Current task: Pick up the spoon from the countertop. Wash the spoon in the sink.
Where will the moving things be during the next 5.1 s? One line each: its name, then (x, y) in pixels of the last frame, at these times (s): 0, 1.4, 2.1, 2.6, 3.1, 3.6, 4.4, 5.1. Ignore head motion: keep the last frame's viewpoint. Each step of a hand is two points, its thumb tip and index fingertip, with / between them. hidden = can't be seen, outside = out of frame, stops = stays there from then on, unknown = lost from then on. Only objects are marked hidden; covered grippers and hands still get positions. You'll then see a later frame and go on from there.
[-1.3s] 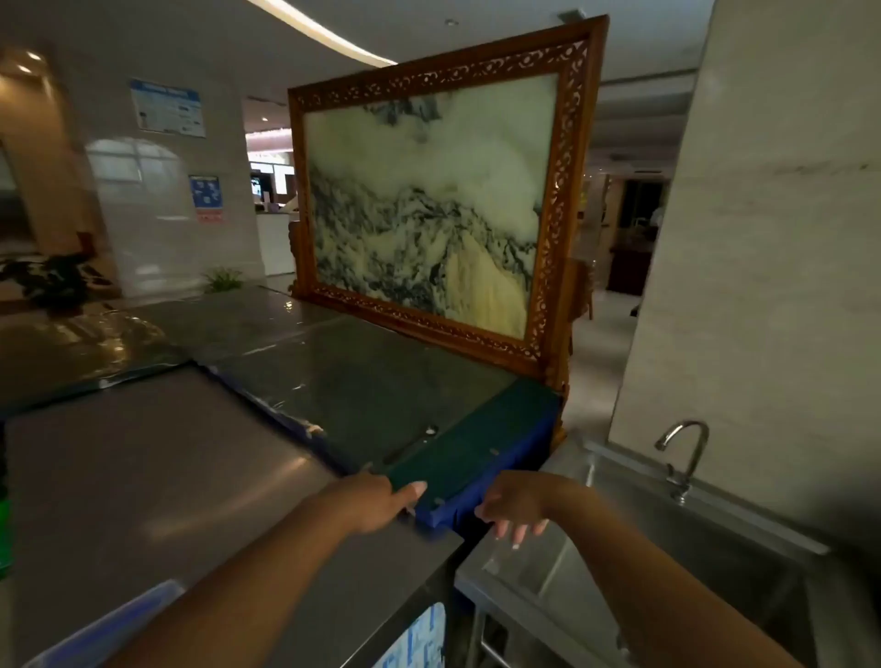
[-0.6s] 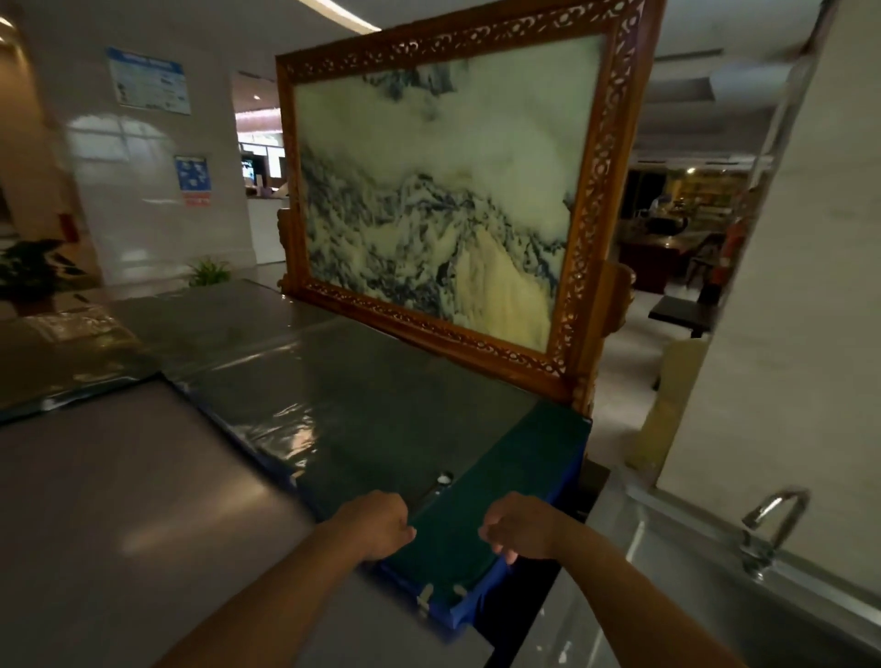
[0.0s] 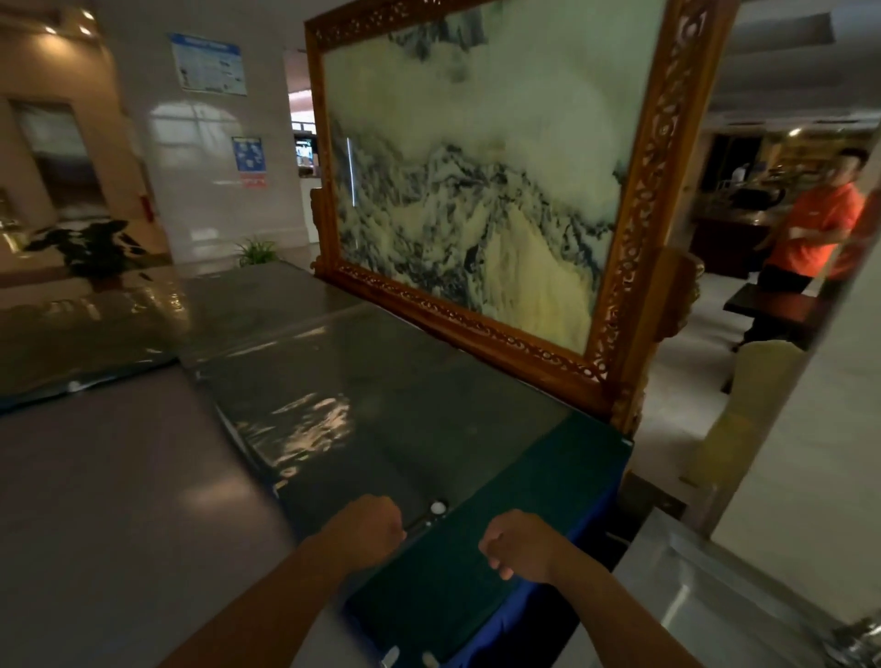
dark long-handled measuring spoon: (418, 523) (420, 523) (422, 526) (423, 526) (443, 534) (582, 643) outside outside
left hand: (398, 531)/(387, 539) (418, 518)/(416, 502) (417, 524)/(414, 520) (414, 522)/(412, 522) (436, 527)/(439, 528) (574, 651)/(576, 645) outside outside
right hand: (486, 547)/(493, 562) (440, 518)/(455, 487) (434, 520)/(436, 492) (437, 526)/(442, 504) (458, 543)/(473, 518) outside/(634, 637) outside outside

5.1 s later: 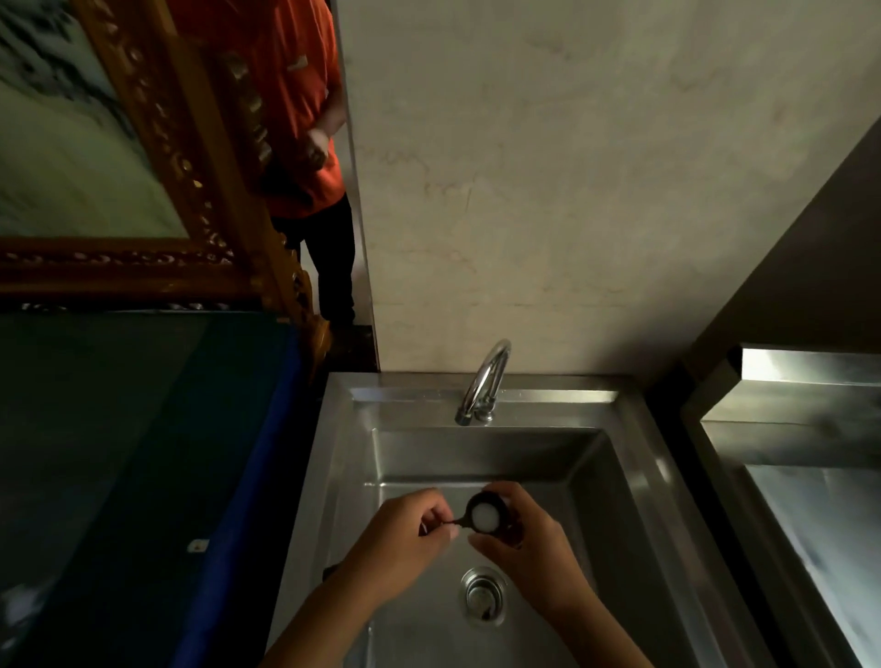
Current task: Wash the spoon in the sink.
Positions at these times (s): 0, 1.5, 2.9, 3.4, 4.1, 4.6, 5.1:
dark long-handled measuring spoon: (447, 523) (436, 482) (445, 468) (443, 467) (441, 465) (446, 456) (441, 446)
small chrome faucet handle: (468, 402) (471, 392) (471, 389) stops
left hand: (457, 527)/(453, 527) (449, 478)/(434, 489) (455, 459)/(442, 476) (454, 459)/(442, 476) (451, 457)/(440, 474) (454, 452)/(444, 466) (452, 440)/(440, 453)
right hand: (473, 545)/(482, 503) (470, 419)/(467, 393) (460, 417)/(472, 383) (457, 428)/(472, 382) (459, 426)/(471, 386) (468, 424)/(464, 430) (470, 419)/(451, 429)

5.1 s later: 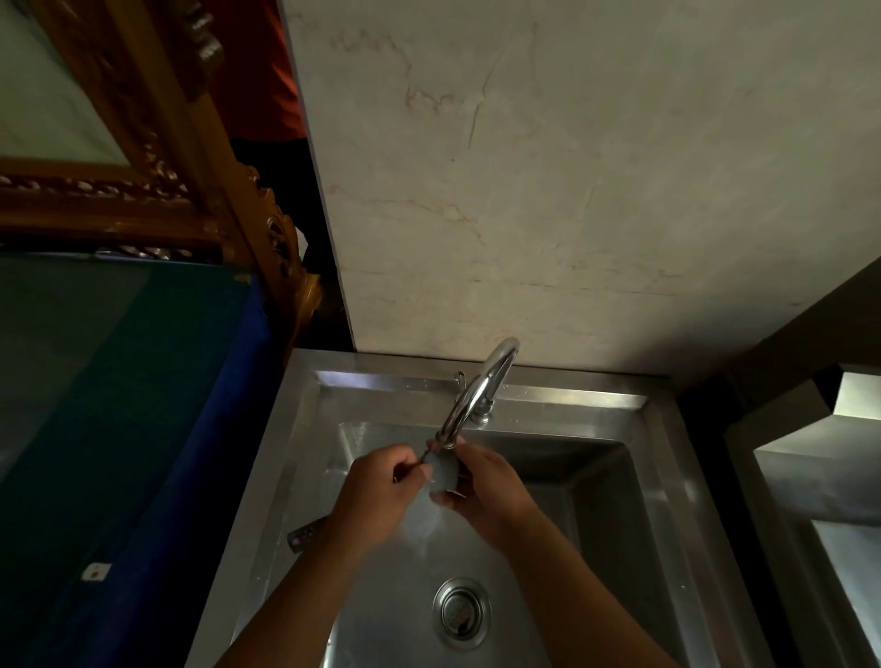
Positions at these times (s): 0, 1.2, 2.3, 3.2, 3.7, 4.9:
dark long-handled measuring spoon: (413, 472) (415, 470) (429, 480) (435, 469) (448, 530) (432, 456)
left hand: (428, 466)/(410, 485) (422, 459)/(417, 480) (423, 460)/(441, 485) (422, 446)/(434, 444) (446, 445)/(446, 425) (418, 416)/(425, 413)
right hand: (454, 438)/(429, 448) (430, 459)/(418, 462) (436, 451)/(419, 467) (432, 464)/(424, 487) (435, 462)/(420, 484) (427, 448)/(424, 475)

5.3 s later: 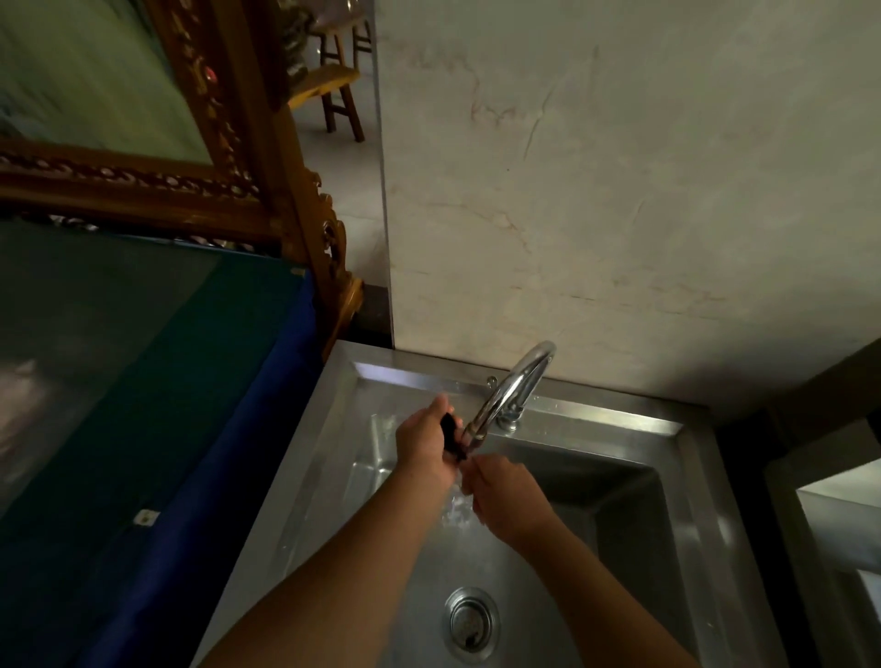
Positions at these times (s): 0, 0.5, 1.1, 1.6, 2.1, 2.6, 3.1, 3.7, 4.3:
dark long-handled measuring spoon: (461, 456) (465, 450) (480, 471) (468, 485) (430, 473) (425, 457) (422, 467) (422, 475) (424, 538)
small chrome faucet handle: (491, 384) (491, 384) (491, 384) (491, 384) (491, 384) (491, 384) (494, 381) (493, 392) (495, 418)
left hand: (449, 399)/(454, 414) (417, 375)/(423, 385) (459, 399)/(467, 409) (462, 449)/(476, 454) (422, 478)/(440, 482) (410, 451)/(402, 469) (406, 465)/(411, 472) (408, 475)/(412, 482) (405, 541)/(411, 546)
right hand: (466, 470)/(462, 491) (494, 480)/(495, 504) (460, 451)/(457, 477) (462, 458)/(451, 449) (458, 452)/(442, 456) (471, 451)/(463, 453) (499, 421)/(490, 385) (492, 416)/(489, 397) (491, 496)/(477, 538)

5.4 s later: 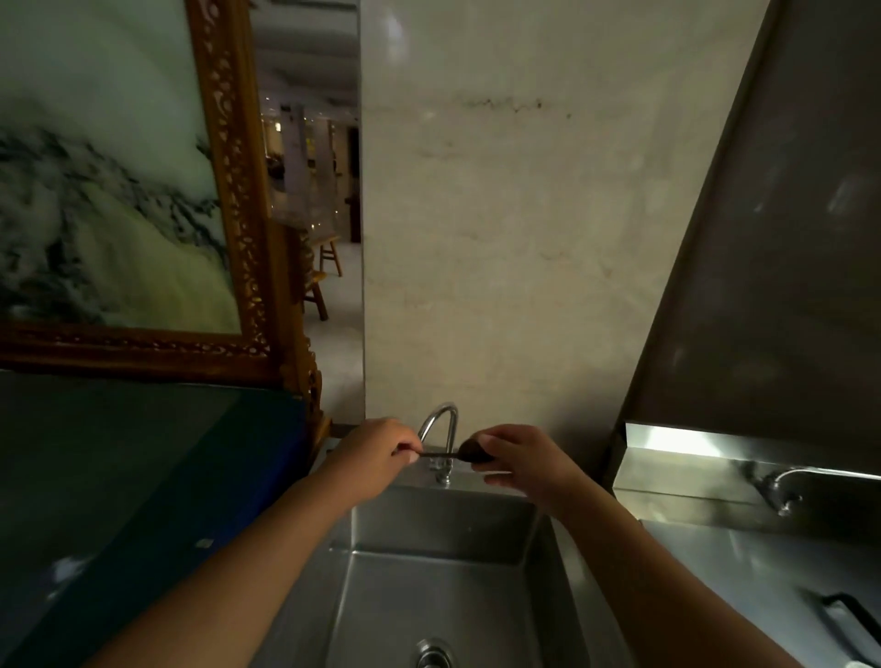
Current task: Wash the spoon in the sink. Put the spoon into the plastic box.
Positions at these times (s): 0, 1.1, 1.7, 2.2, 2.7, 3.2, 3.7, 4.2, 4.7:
dark long-handled measuring spoon: (429, 455) (413, 466) (422, 480) (421, 462) (404, 480) (389, 508) (168, 600) hidden hidden
left hand: (416, 451)/(426, 448) (403, 462)/(413, 458) (414, 487)/(424, 481) (420, 450)/(424, 444) (390, 478)/(399, 468) (379, 513)/(384, 504) (153, 609)/(159, 604) unknown
right hand: (480, 440)/(468, 443) (465, 456)/(455, 456) (459, 450)/(452, 452) (417, 463)/(417, 448) (454, 503)/(447, 501) (437, 515)/(432, 513) (246, 578)/(238, 568) outside unknown

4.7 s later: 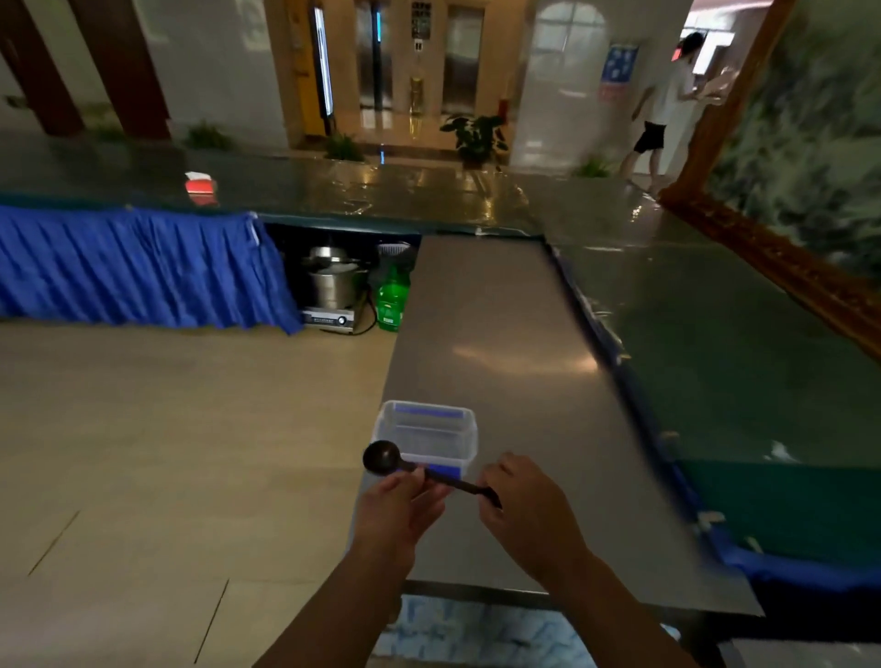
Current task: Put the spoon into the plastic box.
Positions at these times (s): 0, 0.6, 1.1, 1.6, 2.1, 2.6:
dark long-handled measuring spoon: (432, 475) (409, 444) (428, 421) (418, 426) stops
left hand: (425, 476)/(429, 473) (402, 443)/(407, 443) (424, 421)/(427, 423) (417, 426)/(423, 428) (410, 425)/(418, 427) (408, 424)/(418, 429)
right hand: (484, 500)/(487, 499) (448, 473)/(450, 466) (455, 456)/(457, 440) (439, 445)/(437, 438) (434, 441)/(432, 434) (437, 450)/(434, 440)

